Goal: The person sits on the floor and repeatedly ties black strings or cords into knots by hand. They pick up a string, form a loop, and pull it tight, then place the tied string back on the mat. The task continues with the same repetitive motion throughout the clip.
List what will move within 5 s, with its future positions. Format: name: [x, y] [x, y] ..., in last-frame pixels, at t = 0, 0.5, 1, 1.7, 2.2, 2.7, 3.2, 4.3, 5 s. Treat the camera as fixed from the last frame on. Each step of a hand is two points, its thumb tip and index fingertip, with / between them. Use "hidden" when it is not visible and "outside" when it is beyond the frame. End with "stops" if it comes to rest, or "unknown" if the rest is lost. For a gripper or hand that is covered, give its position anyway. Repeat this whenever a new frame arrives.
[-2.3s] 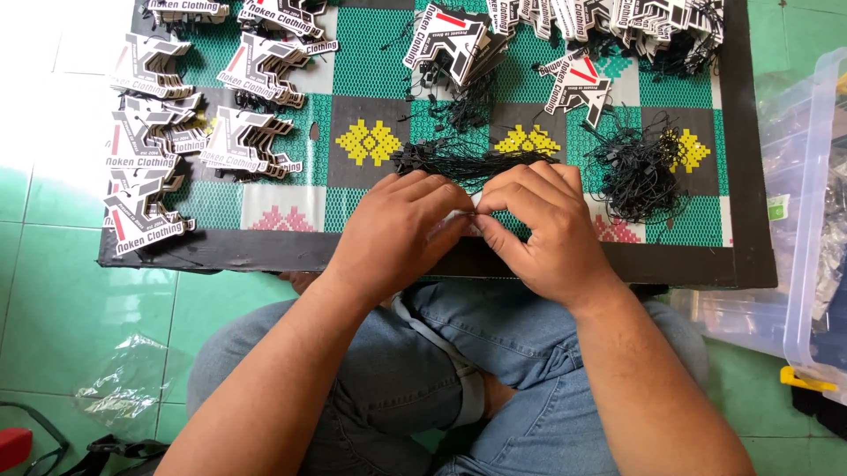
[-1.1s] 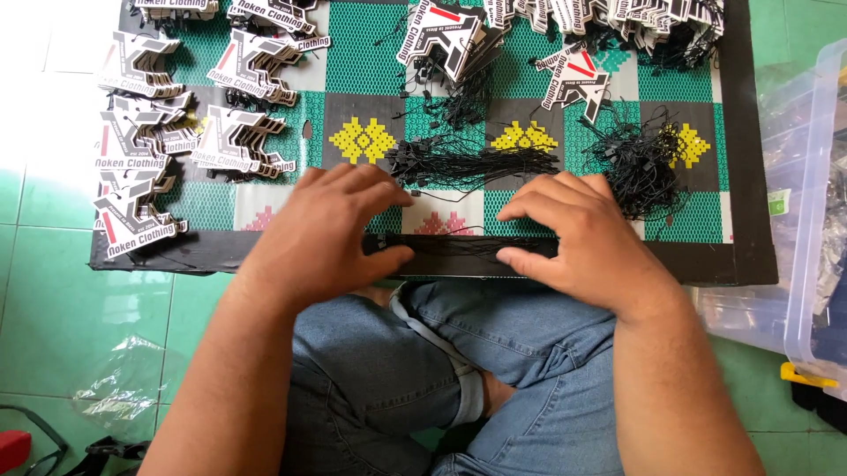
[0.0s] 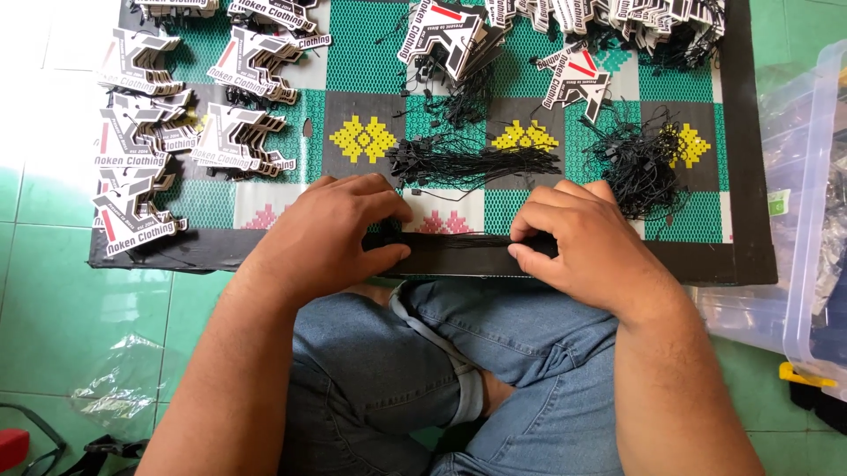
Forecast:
black tag string: [447, 197] [447, 197] [447, 197] [447, 197] [453, 205] [459, 204] [472, 208] [453, 236] hidden
left hand: [404, 251]/[404, 225] [405, 253]/[403, 234] [403, 246]/[401, 237] [432, 201]/[430, 193] [437, 199]/[425, 194] [450, 206]/[435, 197] [468, 207]/[454, 205] [392, 232]/[390, 231] [393, 254]/[393, 230]
right hand: [509, 250]/[526, 246] [477, 249]/[482, 241] [482, 243]/[498, 248] [477, 237]/[488, 228] [470, 233]/[478, 224] [472, 228]/[475, 220] [481, 210]/[479, 209] [515, 238]/[513, 243] [510, 247]/[515, 243]

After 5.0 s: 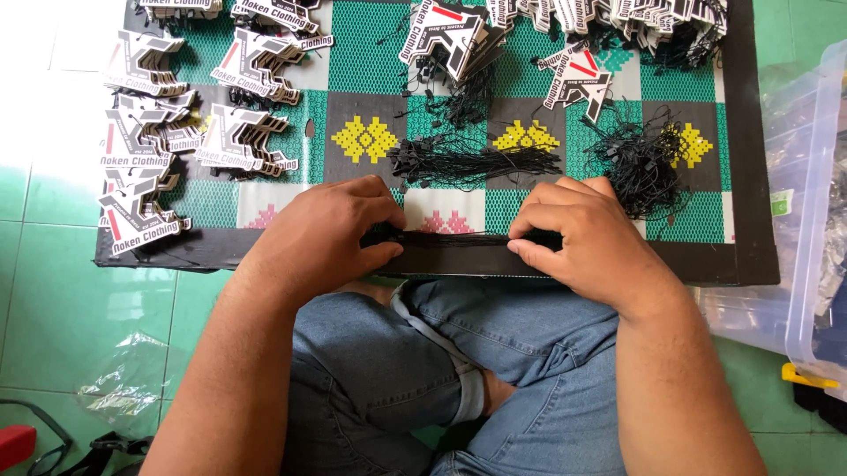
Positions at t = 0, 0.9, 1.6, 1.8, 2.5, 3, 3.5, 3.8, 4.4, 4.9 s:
black tag string: hidden [416, 177] [463, 181] [477, 200] [465, 193] [456, 229] hidden hidden hidden hidden
black tag string: hidden hidden hidden hidden hidden hidden hidden hidden [518, 173] [475, 213]
left hand: [395, 253]/[395, 230] [409, 175]/[399, 178] [444, 182]/[452, 183] [466, 201]/[472, 202] [397, 196]/[406, 196] [393, 227]/[399, 221] [412, 250]/[414, 219] [417, 242]/[412, 227] [421, 224]/[418, 213] [466, 228]/[476, 169]
right hand: [512, 246]/[517, 242] [495, 228]/[504, 228] [466, 211]/[467, 172] [464, 203]/[464, 183] [533, 187]/[523, 198] [512, 233]/[520, 245] [499, 256]/[501, 228] [499, 220]/[506, 222] [528, 166]/[533, 171] [471, 218]/[477, 220]

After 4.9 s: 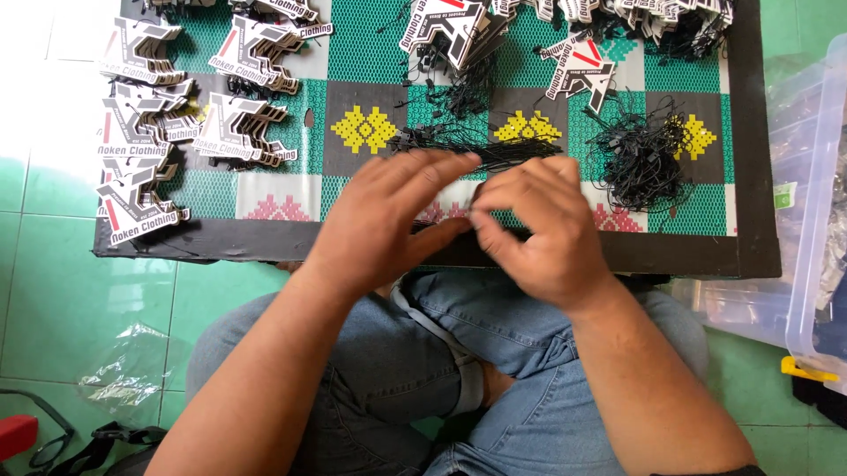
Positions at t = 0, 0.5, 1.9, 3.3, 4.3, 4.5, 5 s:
black tag string: hidden hidden [464, 172] [464, 164] [451, 224] hidden hidden
left hand: [465, 219]/[475, 160] [432, 202]/[432, 198] [411, 197]/[408, 189] [446, 165]/[447, 167] [399, 208]/[388, 206] [404, 199]/[396, 196] [428, 184]/[432, 152]
right hand: [470, 210]/[476, 212] [499, 196]/[498, 198] [474, 176]/[479, 172] [485, 173]/[476, 163] [502, 197]/[497, 192] [492, 179]/[494, 163] [503, 142]/[502, 148]

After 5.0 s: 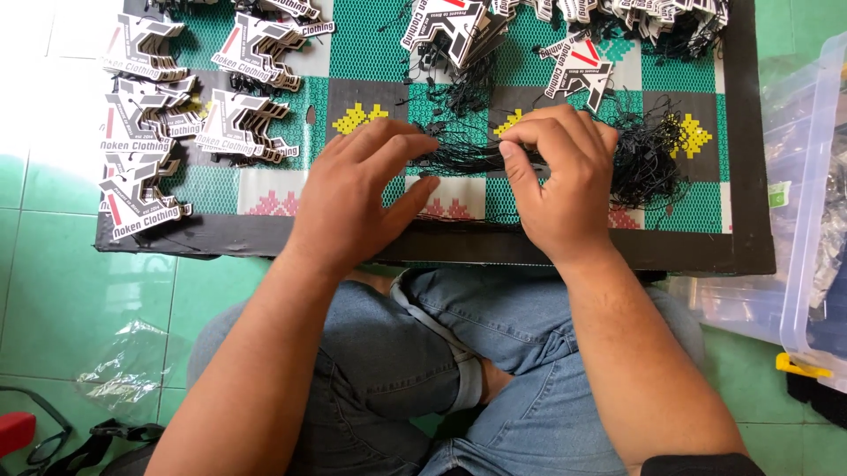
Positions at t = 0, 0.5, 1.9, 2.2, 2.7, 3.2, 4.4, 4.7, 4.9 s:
black tag string: [487, 147] [477, 153] [471, 195] [464, 194] [449, 215] hidden hidden hidden hidden
black tag string: hidden hidden hidden hidden hidden [495, 159] [471, 165] [456, 216] [453, 218]
left hand: [431, 178]/[436, 146] [443, 159]/[444, 156] [441, 196]/[439, 190] [403, 194]/[410, 187] [399, 206]/[398, 193] [410, 196]/[410, 189] [403, 159]/[401, 160] [393, 209]/[391, 210] [396, 225]/[385, 229]
right hand: [505, 137]/[504, 143] [510, 144]/[507, 148] [499, 195]/[500, 201] [517, 193]/[518, 198] [501, 200]/[507, 199] [506, 154]/[508, 160] [538, 161]/[540, 167] [511, 199]/[514, 205] [510, 211]/[511, 219]

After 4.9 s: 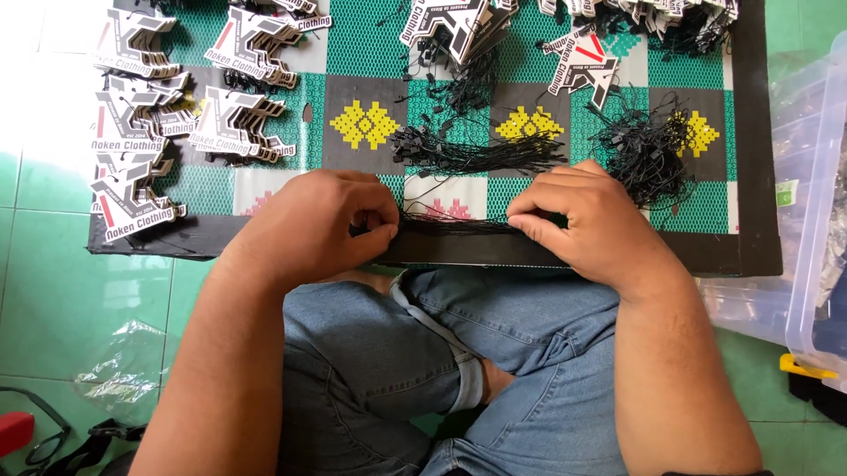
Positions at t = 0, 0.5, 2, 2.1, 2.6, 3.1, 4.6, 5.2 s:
black tag string: hidden [436, 185] [427, 183] [426, 183] [423, 194] [424, 195] [457, 180] [455, 214]
left hand: [394, 228]/[382, 232] [414, 192]/[413, 183] [398, 191]/[389, 186] [398, 188]/[387, 186] [390, 207]/[390, 208] [390, 192]/[391, 186] [446, 198]/[443, 190] [400, 206]/[402, 205]
right hand: [511, 213]/[511, 222] [498, 213]/[508, 213] [475, 210]/[478, 208] [475, 210]/[478, 209] [457, 229]/[464, 229] [447, 205]/[446, 197] [472, 177]/[477, 184] [513, 203]/[508, 210]

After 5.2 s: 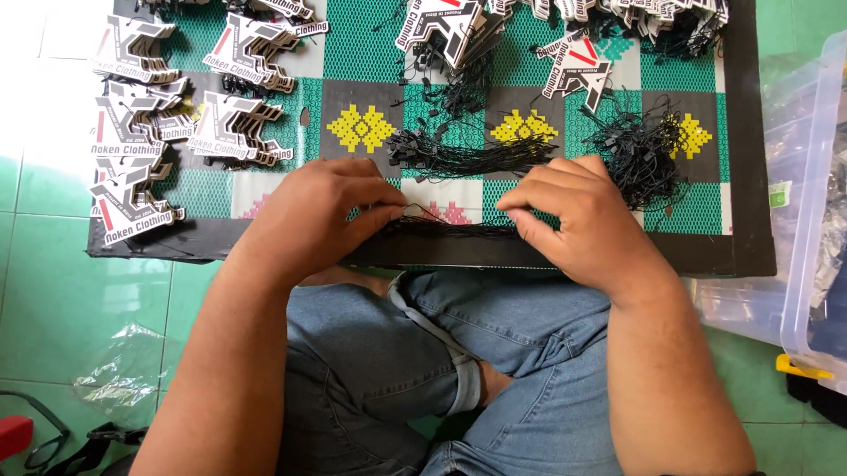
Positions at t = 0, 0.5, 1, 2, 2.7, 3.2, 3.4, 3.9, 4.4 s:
left hand: [396, 210]/[398, 208] [414, 248]/[416, 201] [404, 236]/[400, 220] [449, 214]/[440, 184] [464, 214]/[448, 178] [473, 224]/[469, 172] [476, 224]/[471, 182] [440, 179]/[441, 178] [392, 160]/[396, 160]
right hand: [508, 206]/[503, 213] [486, 247]/[489, 218] [487, 233]/[499, 230] [470, 221]/[477, 209] [465, 202]/[469, 185] [473, 176]/[476, 146] [475, 168]/[475, 168] [496, 171]/[494, 176] [535, 164]/[531, 171]

